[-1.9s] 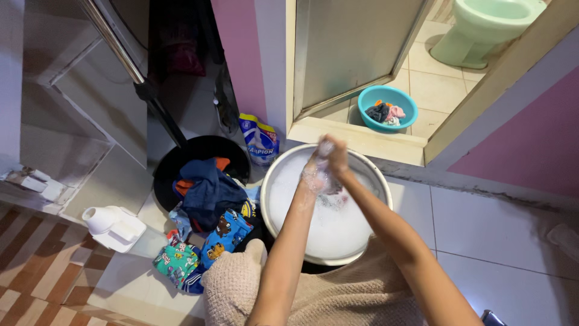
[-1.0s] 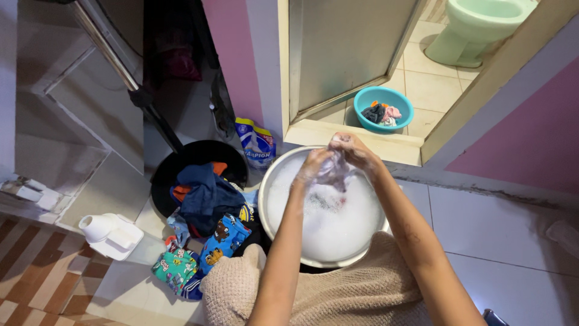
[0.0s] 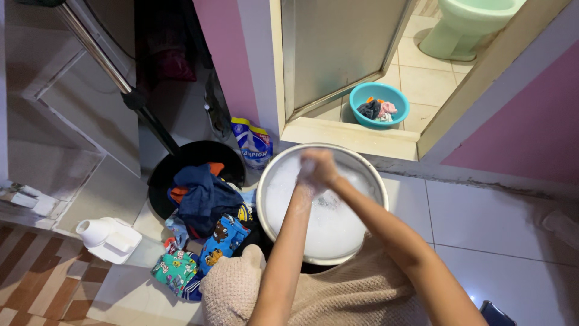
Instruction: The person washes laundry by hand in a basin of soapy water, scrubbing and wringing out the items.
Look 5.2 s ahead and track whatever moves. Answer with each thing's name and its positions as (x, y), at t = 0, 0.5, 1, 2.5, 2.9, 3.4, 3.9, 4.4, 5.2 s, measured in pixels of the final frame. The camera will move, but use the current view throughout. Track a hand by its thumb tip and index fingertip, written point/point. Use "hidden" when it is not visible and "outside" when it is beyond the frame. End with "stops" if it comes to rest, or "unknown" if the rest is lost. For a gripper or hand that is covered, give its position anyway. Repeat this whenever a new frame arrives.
small pale lilac patterned garment: (317, 177) (319, 185) (310, 191) (304, 169) (312, 171) (309, 165) (317, 181) (320, 170) (318, 167)
left hand: (314, 154)/(323, 157) (330, 158)/(331, 162) (316, 167)/(316, 166) (302, 147)/(307, 150) (315, 153)/(311, 147) (288, 135)/(299, 131) (320, 153)/(322, 151) (304, 153)/(300, 150) (293, 140)/(302, 147)
right hand: (308, 167)/(304, 163) (316, 141)/(314, 137) (307, 177)/(301, 168) (319, 203)/(314, 196) (320, 150)/(314, 146) (323, 163)/(320, 162) (311, 153)/(314, 154) (330, 144)/(331, 140) (331, 157)/(334, 161)

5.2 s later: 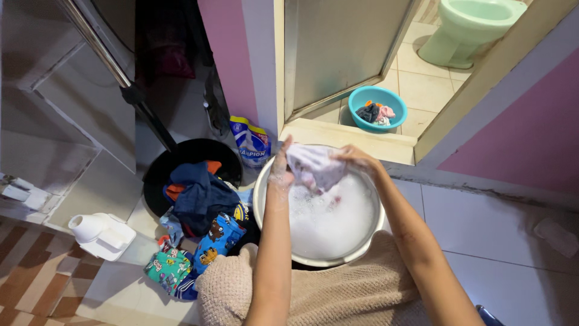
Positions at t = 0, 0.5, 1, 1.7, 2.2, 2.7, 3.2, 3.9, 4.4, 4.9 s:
small pale lilac patterned garment: (316, 167) (321, 173) (320, 168) (316, 178) (309, 204) (310, 199) (316, 171) (310, 162) (308, 167) (309, 173)
left hand: (292, 139)/(300, 146) (312, 148)/(322, 148) (305, 154)/(316, 156) (316, 153)/(320, 161) (315, 176)/(312, 180) (318, 173)/(315, 172) (311, 142)/(312, 147) (303, 134)/(304, 141) (305, 139)/(303, 134) (304, 145)/(304, 148)
right hand: (328, 157)/(331, 162) (310, 148)/(312, 149) (308, 164)/(301, 161) (319, 153)/(311, 142) (297, 201)/(287, 188) (307, 186)/(296, 172) (303, 176)/(303, 170) (301, 176)/(304, 174) (299, 204)/(299, 192) (313, 155)/(305, 154)

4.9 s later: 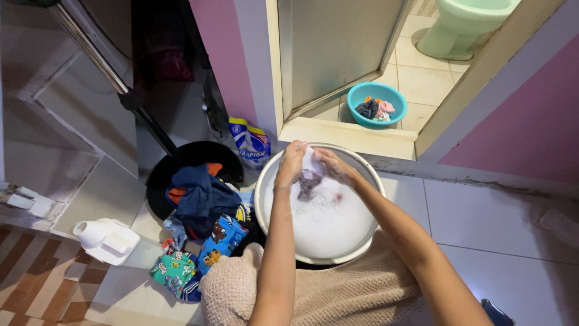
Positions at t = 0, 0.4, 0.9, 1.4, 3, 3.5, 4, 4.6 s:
small pale lilac patterned garment: (310, 173) (309, 168) (318, 180) (309, 171) (324, 178) (321, 171) (314, 164) (320, 168)
left hand: (305, 145)/(304, 149) (299, 147)/(308, 151) (312, 151)/(327, 156) (290, 151)/(303, 160) (312, 157)/(311, 167) (315, 150)/(319, 155) (302, 136)/(308, 147) (300, 133)/(310, 140)
right hand: (314, 155)/(305, 154) (316, 150)/(316, 154) (314, 146)/(325, 157) (291, 180)/(293, 175) (318, 149)/(323, 153) (322, 140)/(327, 148) (293, 159)/(295, 153) (327, 133)/(327, 142)

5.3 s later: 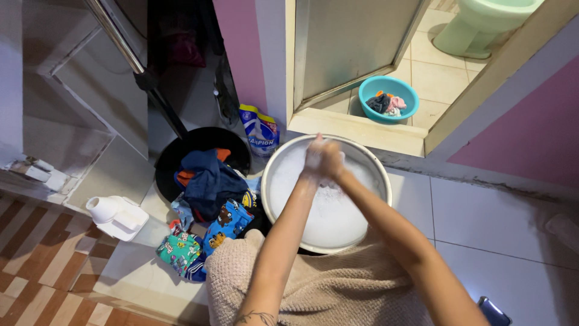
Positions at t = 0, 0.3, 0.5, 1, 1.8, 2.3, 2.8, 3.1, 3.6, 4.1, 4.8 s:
small pale lilac patterned garment: (327, 167) (330, 155) (321, 164) (334, 159) (327, 169) (325, 159) (330, 167) (329, 165) (314, 171) (326, 158) (334, 164)
left hand: (319, 131)/(326, 139) (320, 129)/(324, 139) (333, 139)/(333, 142) (317, 142)/(314, 149) (323, 137)/(327, 144) (312, 133)/(314, 140) (320, 142)/(330, 143) (324, 141)/(331, 143) (321, 142)/(325, 141) (312, 128)/(319, 135) (329, 135)/(330, 137)
right hand: (318, 148)/(319, 146) (340, 130)/(340, 128) (345, 119)/(333, 128) (354, 126)/(353, 130) (333, 130)/(335, 132) (342, 130)/(343, 137) (322, 140)/(325, 140) (329, 134)/(332, 133) (324, 140)/(322, 144) (335, 134)/(334, 134) (331, 134)/(335, 133)

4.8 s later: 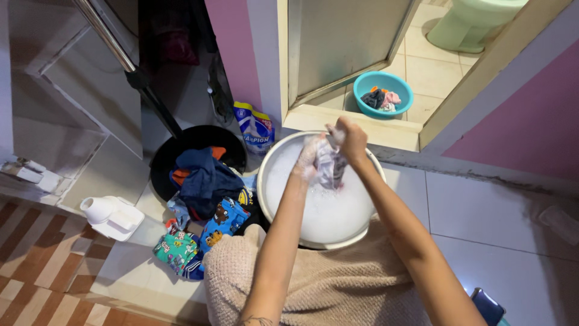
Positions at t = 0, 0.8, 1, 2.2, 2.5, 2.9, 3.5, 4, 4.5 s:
small pale lilac patterned garment: (330, 163) (311, 164) (325, 169) (312, 154) (326, 163) (328, 164) (326, 152) (328, 166) (323, 164)
left hand: (325, 133)/(326, 136) (311, 134)/(318, 134) (319, 141)/(327, 140) (302, 134)/(314, 131) (318, 143)/(327, 143) (325, 143)/(328, 149) (306, 136)/(310, 143) (321, 141)/(327, 148) (324, 140)/(329, 145)
right hand: (327, 132)/(331, 131) (302, 156)/(305, 153) (322, 139)/(319, 136) (312, 151)/(313, 147) (316, 144)/(320, 144) (330, 136)/(331, 134) (355, 126)/(354, 131) (326, 136)/(322, 143) (330, 132)/(328, 130)

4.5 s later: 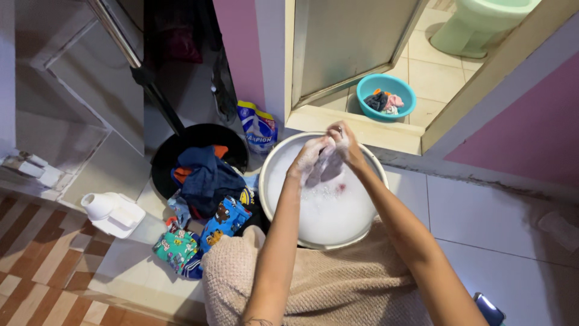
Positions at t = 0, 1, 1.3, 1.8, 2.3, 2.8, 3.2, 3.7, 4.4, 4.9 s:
small pale lilac patterned garment: (326, 164) (329, 174) (322, 167) (315, 164) (321, 159) (342, 165) (321, 156) (316, 145) (308, 162) (323, 158)
left hand: (327, 140)/(332, 145) (321, 142)/(328, 147) (321, 143)/(327, 146) (315, 141)/(316, 142) (305, 137)/(321, 135) (338, 150)/(348, 149) (317, 134)/(322, 130) (303, 126)/(315, 123) (313, 143)/(320, 142) (319, 150)/(328, 148)
right hand: (333, 132)/(331, 130) (322, 137)/(314, 141) (318, 154)/(313, 151) (328, 150)/(323, 153) (319, 148)/(321, 146) (338, 126)/(342, 124) (328, 146)/(316, 145) (316, 154)/(293, 156) (304, 169)/(305, 160) (319, 154)/(318, 148)

